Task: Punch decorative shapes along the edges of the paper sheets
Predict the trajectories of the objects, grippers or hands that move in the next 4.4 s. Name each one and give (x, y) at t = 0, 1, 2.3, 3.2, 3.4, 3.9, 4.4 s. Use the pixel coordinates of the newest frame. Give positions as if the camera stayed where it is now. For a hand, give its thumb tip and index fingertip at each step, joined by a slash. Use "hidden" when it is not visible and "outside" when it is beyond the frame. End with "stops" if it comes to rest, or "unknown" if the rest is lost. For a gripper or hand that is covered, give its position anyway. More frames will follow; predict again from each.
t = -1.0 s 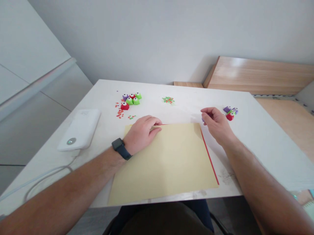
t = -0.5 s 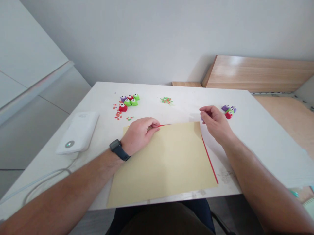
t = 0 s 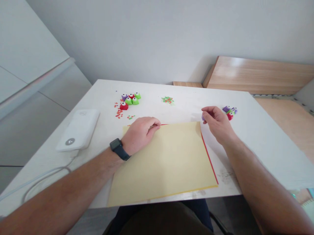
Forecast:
left hand: (158, 126)/(160, 128) (155, 123)/(155, 123) (154, 123)/(154, 123) (154, 123)/(154, 124) stops

